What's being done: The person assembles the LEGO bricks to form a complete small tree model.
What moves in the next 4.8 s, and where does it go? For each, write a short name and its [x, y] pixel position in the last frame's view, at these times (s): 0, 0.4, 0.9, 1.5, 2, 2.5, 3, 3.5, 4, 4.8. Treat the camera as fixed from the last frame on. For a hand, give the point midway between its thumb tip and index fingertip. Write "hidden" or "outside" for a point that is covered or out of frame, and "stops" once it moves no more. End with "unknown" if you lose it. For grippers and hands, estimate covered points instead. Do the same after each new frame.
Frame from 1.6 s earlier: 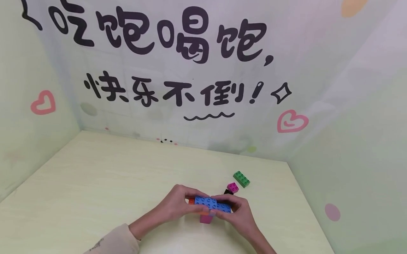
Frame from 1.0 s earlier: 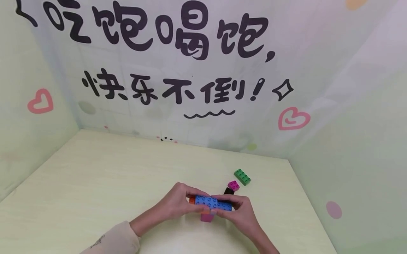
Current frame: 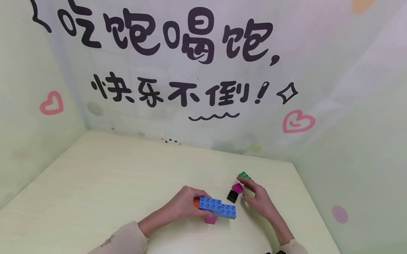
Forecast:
small magenta LEGO brick: [237, 188] [237, 189] [238, 189] [235, 193] [228, 207] stops
right hand: [241, 187] [240, 190] [241, 190] [238, 194] [229, 207] [227, 209] [224, 208] stops

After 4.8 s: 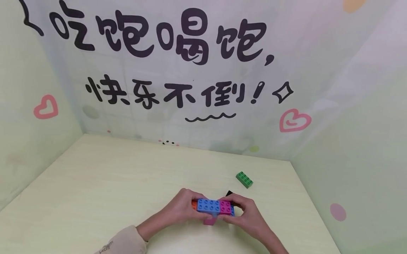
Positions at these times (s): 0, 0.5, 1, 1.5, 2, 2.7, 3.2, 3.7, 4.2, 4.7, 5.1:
green rectangular LEGO brick: [244, 179] [244, 179] [244, 180] [244, 179] [227, 184] [215, 202] stops
left hand: [212, 214] [211, 215] [211, 215] [211, 215] [211, 214] [209, 215] [210, 215] [210, 216] [213, 205] stops
right hand: [221, 209] [253, 176] [247, 182] [249, 180] [235, 186] [222, 204] [220, 206] [219, 205] [220, 205] [220, 206] [233, 193]

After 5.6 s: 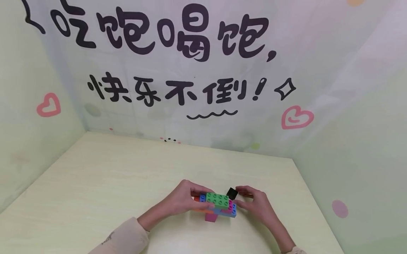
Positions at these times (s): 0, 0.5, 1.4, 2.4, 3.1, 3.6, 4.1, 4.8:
small black LEGO brick: [232, 193] [231, 192] [221, 195] [219, 200] stops
left hand: [214, 203] [214, 204] [214, 207] [214, 208] [215, 199] [216, 199] [216, 199] [193, 206]
right hand: [236, 196] [235, 195] [227, 196] [221, 201] [222, 200] [226, 199] [226, 199] [237, 212]

